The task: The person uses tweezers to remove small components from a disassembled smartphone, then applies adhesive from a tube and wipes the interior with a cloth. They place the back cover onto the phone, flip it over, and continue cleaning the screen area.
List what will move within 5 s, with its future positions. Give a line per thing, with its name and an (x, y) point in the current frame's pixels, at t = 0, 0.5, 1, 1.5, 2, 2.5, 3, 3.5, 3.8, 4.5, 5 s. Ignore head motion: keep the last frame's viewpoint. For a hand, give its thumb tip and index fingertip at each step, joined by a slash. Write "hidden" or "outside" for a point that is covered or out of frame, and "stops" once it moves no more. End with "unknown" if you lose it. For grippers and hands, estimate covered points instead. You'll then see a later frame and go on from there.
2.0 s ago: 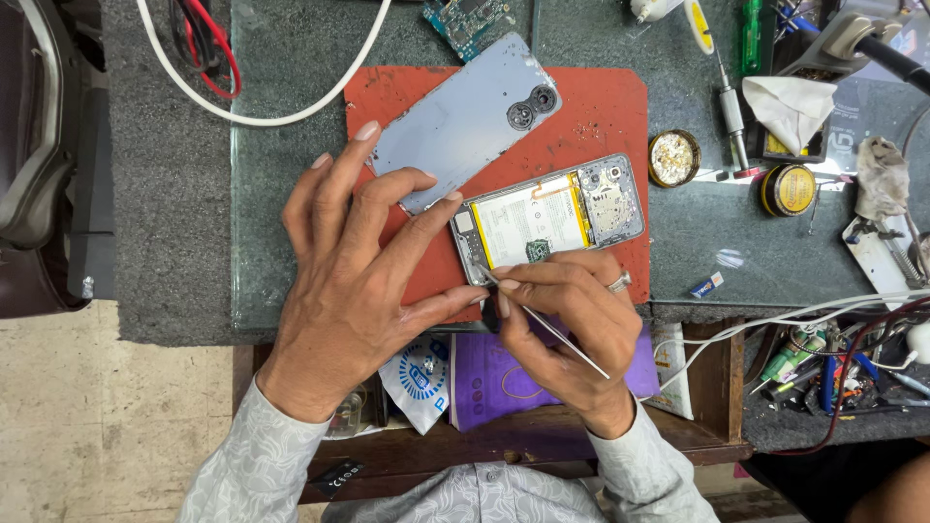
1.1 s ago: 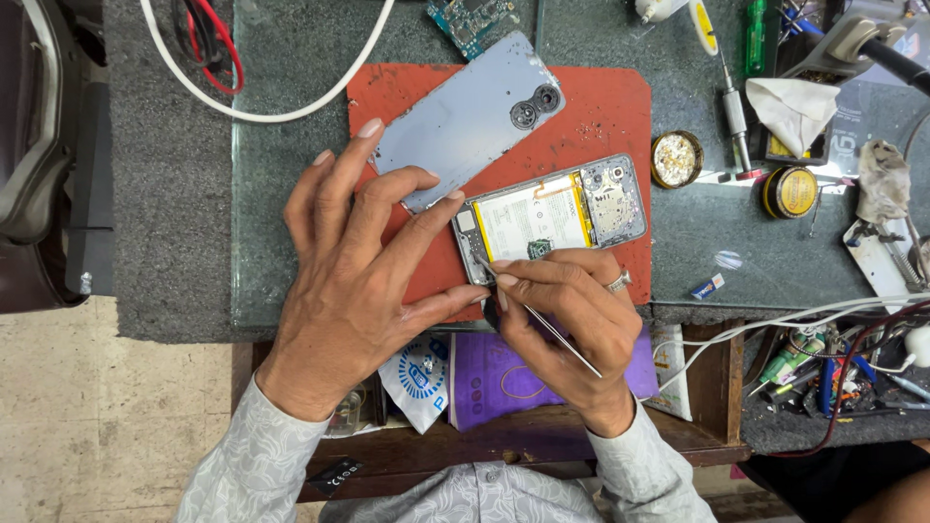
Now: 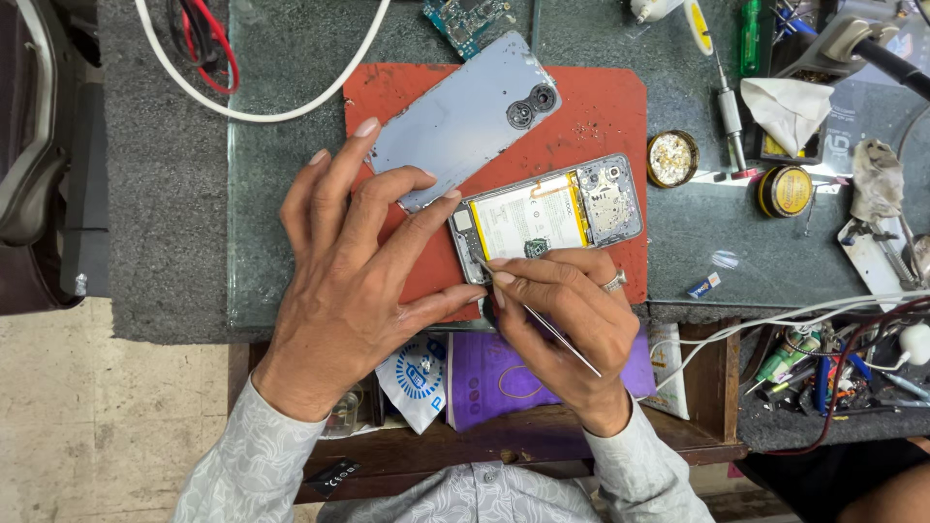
metal tweezers: (541, 320) (537, 272) (572, 250) (529, 269) (615, 248) (695, 269) (691, 243) (680, 234) (677, 241) (675, 238) (672, 230)
left hand: (482, 306)/(459, 204) (482, 303)/(448, 198) (485, 294)/(446, 195) (478, 294)/(442, 193) (479, 277)/(446, 199) (476, 179)/(465, 173) (549, 201)/(531, 135) (603, 250)/(584, 147) (602, 249)/(582, 148) stops
right hand: (502, 291)/(504, 279) (495, 246)/(507, 243) (528, 213)/(543, 215) (498, 244)/(509, 235) (575, 213)/(586, 203) (661, 242)/(679, 235) (656, 216)/(665, 201) (645, 203)/(663, 195) (642, 205)/(664, 200) (641, 199)/(658, 197) (637, 195)/(649, 184)

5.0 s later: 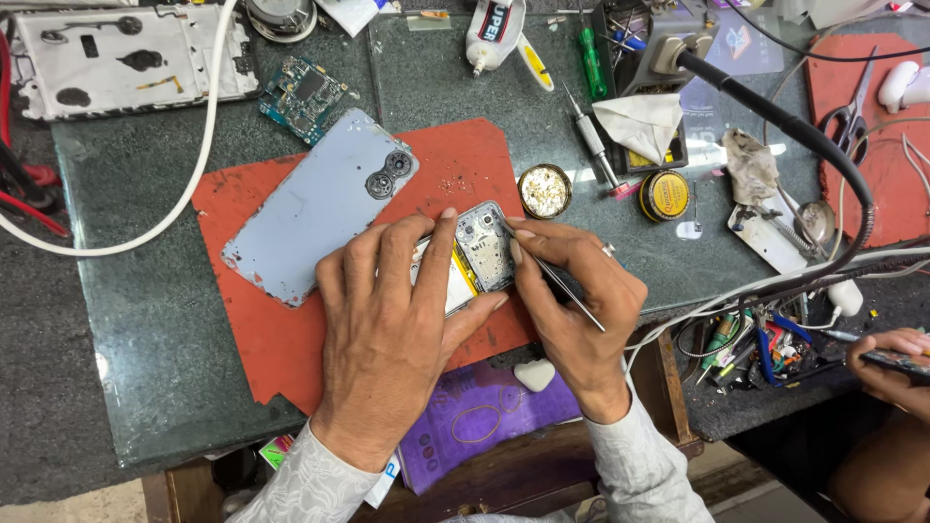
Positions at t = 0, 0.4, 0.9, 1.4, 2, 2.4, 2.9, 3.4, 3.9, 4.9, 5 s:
right hand: (518, 248)/(524, 238) (515, 248)/(523, 240) (516, 247)/(524, 240) (512, 245)/(522, 240) (513, 238)/(518, 228) (501, 246)/(508, 239) (504, 243)/(512, 239) (501, 249)/(507, 239) (501, 246)/(508, 239) (497, 250)/(499, 238) (512, 237)/(521, 229)

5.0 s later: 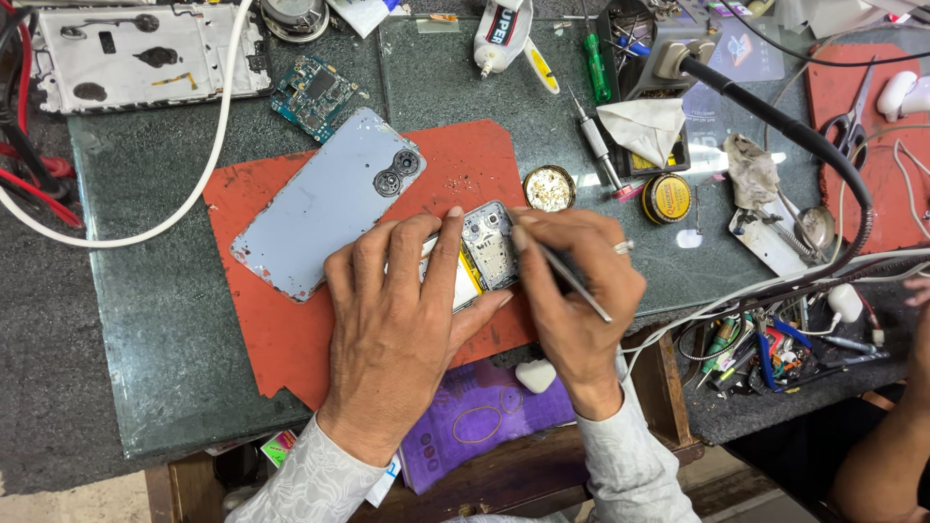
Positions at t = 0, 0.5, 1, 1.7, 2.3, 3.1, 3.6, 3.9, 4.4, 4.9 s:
metal tweezers: (561, 267) (592, 268) (611, 272) (598, 290) (584, 269) (579, 271) (575, 269) stops
left hand: (502, 304)/(451, 215) (516, 306)/(462, 211) (524, 207)/(509, 197) (514, 179)/(509, 179) (513, 186)/(506, 175) (504, 199)/(495, 194) stops
right hand: (519, 235)/(529, 227) (553, 241)/(559, 225) (575, 240)/(577, 225) (562, 249)/(563, 239) (550, 247)/(561, 232) (542, 245)/(550, 227) (540, 242)/(546, 225) stops

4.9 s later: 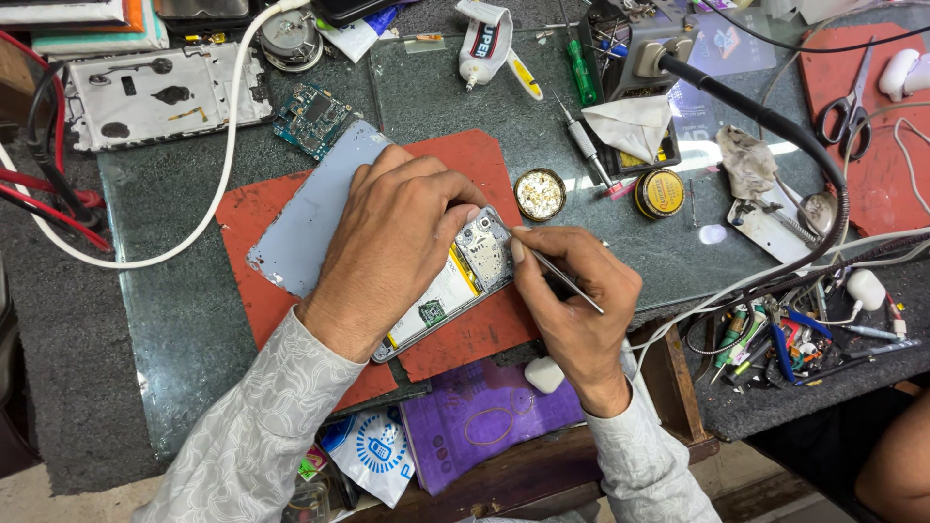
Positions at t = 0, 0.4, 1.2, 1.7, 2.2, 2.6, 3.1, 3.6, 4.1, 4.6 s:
metal tweezers: (554, 269) (562, 270) (561, 265) (588, 272) (591, 336) (555, 400) (649, 349) (626, 343) stops
left hand: (479, 208)/(474, 207) (478, 209)/(474, 207) (485, 209)/(477, 206) (516, 253)/(514, 227) (524, 345)/(529, 322) (485, 392)/(489, 374) (624, 399)/(596, 342) (557, 406)/(562, 380) (559, 391)/(560, 377) (582, 355)/(582, 348)
right hand: (518, 249)/(524, 235) (523, 248)/(531, 234) (527, 245)/(533, 232) (562, 267)/(568, 248) (572, 345)/(573, 331) (543, 408)/(544, 376) (642, 362)/(652, 338) (613, 347)/(618, 332) (609, 343)/(616, 324) (622, 346)/(614, 320)

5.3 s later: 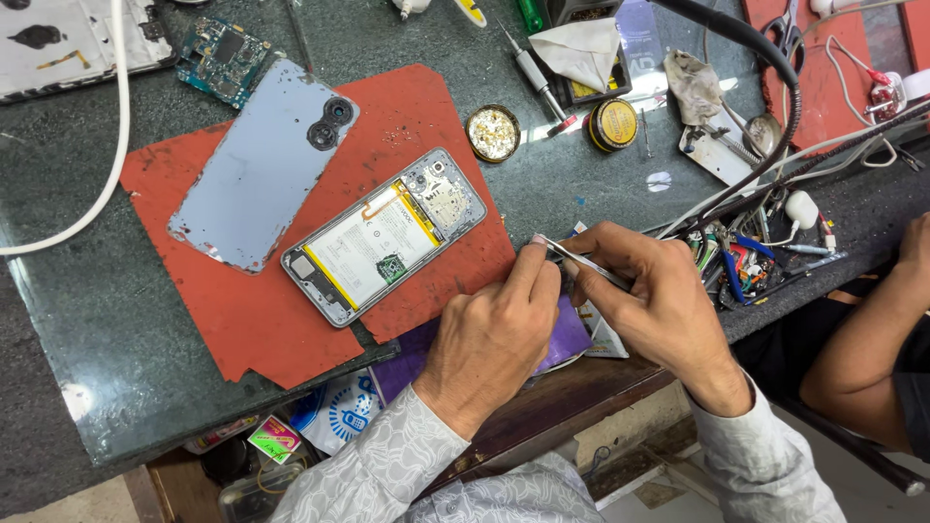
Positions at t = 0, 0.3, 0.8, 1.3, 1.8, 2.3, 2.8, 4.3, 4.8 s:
metal tweezers: (587, 263) (588, 261) (592, 258) (579, 323) (593, 354) (595, 352) (602, 366) (548, 272) (545, 273)
left hand: (536, 288)/(535, 288) (533, 291)/(534, 283) (560, 296)/(546, 283) (542, 328)/(543, 286) (549, 341)/(559, 324) (552, 339)/(559, 332) (505, 349)/(512, 332) (428, 290)/(441, 231) (429, 290)/(443, 232)
right hand: (577, 270)/(567, 252) (572, 266)/(562, 255) (577, 266)/(564, 248) (574, 332)/(556, 301) (576, 353)/(568, 326) (577, 355)/(576, 331) (551, 360)/(553, 332) (506, 257)/(512, 242) (504, 258)/(511, 245)

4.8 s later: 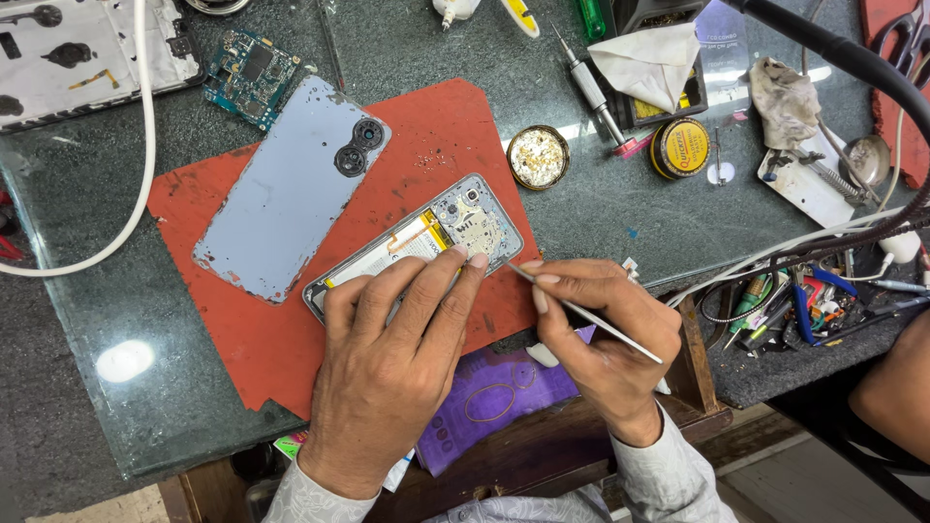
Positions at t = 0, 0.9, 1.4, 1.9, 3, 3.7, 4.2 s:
metal tweezers: (586, 312) (656, 296) (637, 204) (631, 201) stops
opened smartphone with exposed battery: (413, 261) (413, 261) (413, 261) (413, 261) (426, 275) (431, 270) (421, 276)
left hand: (459, 318)/(477, 260) (463, 322)/(498, 269) (467, 318)/(507, 263) (469, 322)/(500, 263) (462, 319)/(398, 237) (458, 319)/(398, 227) (457, 321)/(391, 234)
right hand: (541, 290)/(550, 280) (618, 269)/(627, 263) (633, 231)/(657, 217) (638, 225)/(652, 206) (522, 307)/(509, 268) (528, 297)/(515, 246) (508, 279)/(496, 237)

